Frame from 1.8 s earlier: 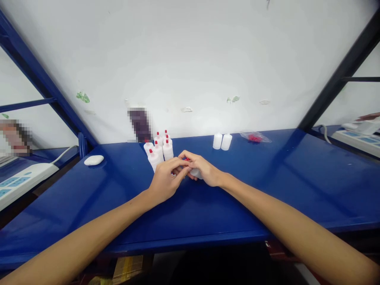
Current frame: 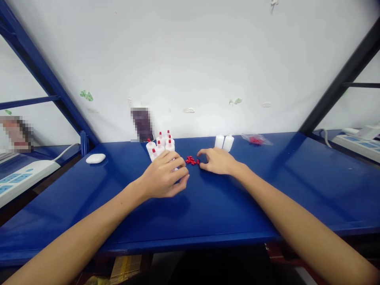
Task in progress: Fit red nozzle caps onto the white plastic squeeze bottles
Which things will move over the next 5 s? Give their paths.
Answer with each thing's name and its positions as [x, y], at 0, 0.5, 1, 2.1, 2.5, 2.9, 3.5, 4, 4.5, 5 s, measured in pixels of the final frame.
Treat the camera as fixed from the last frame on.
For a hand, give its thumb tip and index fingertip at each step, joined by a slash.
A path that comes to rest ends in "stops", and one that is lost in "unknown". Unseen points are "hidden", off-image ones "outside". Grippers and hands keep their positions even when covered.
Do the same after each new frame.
left hand: [185, 174]/[185, 175] [189, 179]/[188, 180] [183, 162]/[185, 155] [189, 170]/[190, 169] [188, 174]/[191, 171] [179, 164]/[180, 163] [176, 161]/[174, 160] [182, 166]/[181, 163] [189, 175]/[186, 174] [189, 175]/[188, 174]
right hand: [201, 164]/[198, 157] [202, 163]/[197, 161] [189, 154]/[188, 158] [190, 176]/[177, 157] [189, 173]/[175, 163] [186, 162]/[181, 154] [199, 163]/[198, 162] [183, 163]/[185, 168] [188, 173]/[178, 157] [190, 176]/[176, 157]

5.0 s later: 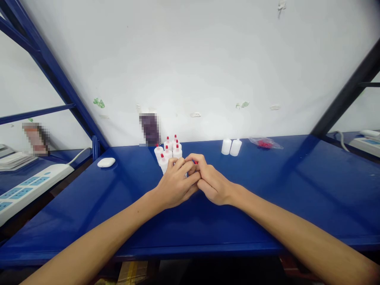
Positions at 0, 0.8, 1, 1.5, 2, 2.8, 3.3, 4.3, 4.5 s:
white plastic squeeze bottle: [183, 179] [183, 179] [183, 179] [183, 179] [183, 179] [180, 177] [177, 161] [182, 163] [182, 163]
white plastic squeeze bottle: [236, 147] [236, 147] [236, 147] [236, 147] [236, 147] [234, 147] [238, 146] [216, 158] [222, 152]
left hand: [198, 180]/[197, 179] [200, 178]/[202, 175] [202, 180]/[205, 173] [203, 177]/[204, 176] [182, 160]/[179, 158] [183, 165]/[180, 164] [185, 164]/[190, 159] [203, 183]/[207, 174] [200, 179]/[205, 170]
right hand: [199, 181]/[185, 162] [200, 177]/[188, 159] [201, 177]/[191, 162] [201, 170]/[199, 156] [244, 120]/[245, 113] [235, 136]/[233, 127] [237, 137]/[238, 144] [209, 159]/[207, 157] [213, 150]/[213, 153]

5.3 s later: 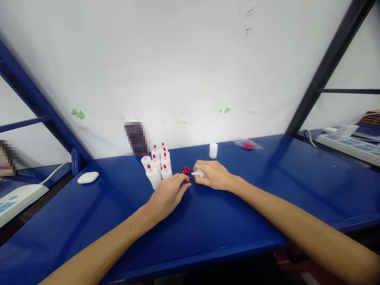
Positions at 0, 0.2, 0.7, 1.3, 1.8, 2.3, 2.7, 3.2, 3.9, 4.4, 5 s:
white plastic squeeze bottle: [200, 173] [199, 180] [198, 185] [205, 173] [201, 172] [204, 171] [210, 163] [205, 171] [197, 183] hidden hidden
left hand: [190, 185]/[189, 184] [191, 186]/[189, 184] [190, 188]/[193, 185] [186, 184]/[180, 188] [184, 183]/[189, 175] [202, 197]/[203, 195] [209, 187]/[209, 189] [190, 188]/[192, 188] [192, 189]/[193, 188] [192, 189]/[196, 187] [186, 185]/[181, 184]
right hand: [196, 176]/[197, 175] [194, 183]/[195, 180] [190, 191]/[197, 190] [192, 179]/[195, 176] [193, 178]/[190, 180] [198, 172]/[197, 173] [203, 164]/[210, 170] [193, 187]/[200, 189] [192, 186]/[199, 190] [192, 188]/[200, 192] [196, 170]/[198, 164]

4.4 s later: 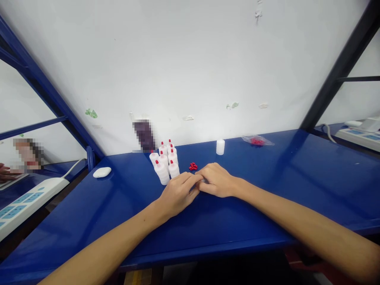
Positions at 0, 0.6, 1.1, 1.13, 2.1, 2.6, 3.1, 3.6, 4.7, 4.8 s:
left hand: [198, 185]/[202, 182] [192, 181]/[188, 180] [195, 184]/[194, 175] [195, 184]/[195, 175] [194, 179]/[199, 173] [195, 180]/[196, 181] [196, 182]/[197, 182] [199, 184]/[199, 181] [184, 170]/[182, 166] [184, 170]/[184, 165]
right hand: [198, 184]/[206, 187] [202, 166]/[204, 161] [200, 168]/[197, 166] [200, 168]/[197, 166] [197, 177]/[197, 179] [196, 182]/[195, 183] [195, 182]/[191, 178] [197, 186]/[193, 180] [195, 168]/[195, 169] [193, 166]/[193, 169]

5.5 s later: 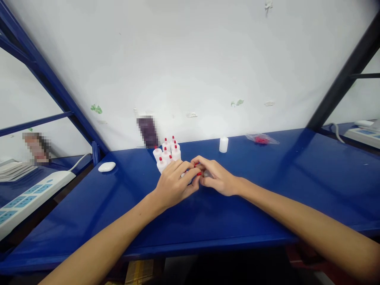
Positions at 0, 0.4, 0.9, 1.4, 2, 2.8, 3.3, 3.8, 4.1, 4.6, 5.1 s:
white plastic squeeze bottle: [205, 174] hidden hidden hidden hidden hidden hidden hidden [187, 176] stops
left hand: [196, 175]/[199, 173] [199, 180]/[201, 179] [201, 182]/[204, 178] [187, 169]/[187, 167] [188, 169]/[188, 161] [201, 180]/[202, 178] [204, 184]/[202, 183] [205, 186]/[204, 182] [182, 163]/[181, 162] [181, 162]/[181, 157] [175, 161]/[178, 161]
right hand: [201, 180]/[193, 172] [204, 184]/[192, 171] [203, 181]/[190, 169] [203, 164]/[196, 158] [198, 166]/[197, 166] [204, 181]/[187, 158] [202, 181]/[187, 165] [199, 184]/[189, 165] [219, 139]/[216, 128] [222, 119]/[220, 114] [220, 132]/[217, 126]

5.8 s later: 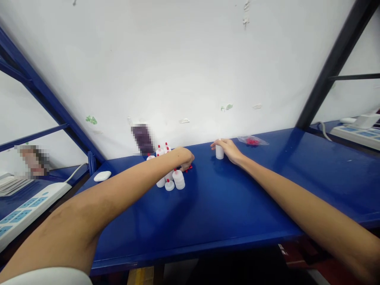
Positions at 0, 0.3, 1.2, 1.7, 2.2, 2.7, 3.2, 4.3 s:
white plastic squeeze bottle: [220, 151] [216, 154] [211, 151] [205, 157] [196, 164] [197, 172] [203, 161] [201, 172]
left hand: [189, 168]/[193, 163] [182, 171]/[187, 169] [194, 175]/[198, 175] [192, 155]/[199, 155] [186, 167]/[193, 163] [191, 174]/[195, 174] [165, 171]/[163, 173] [180, 174]/[180, 169]
right hand: [214, 142]/[214, 146] [206, 148]/[207, 151] [202, 151]/[204, 155] [199, 159]/[197, 156] [190, 166]/[191, 164] [185, 174]/[196, 178] [196, 162]/[198, 163] [184, 169]/[183, 170]

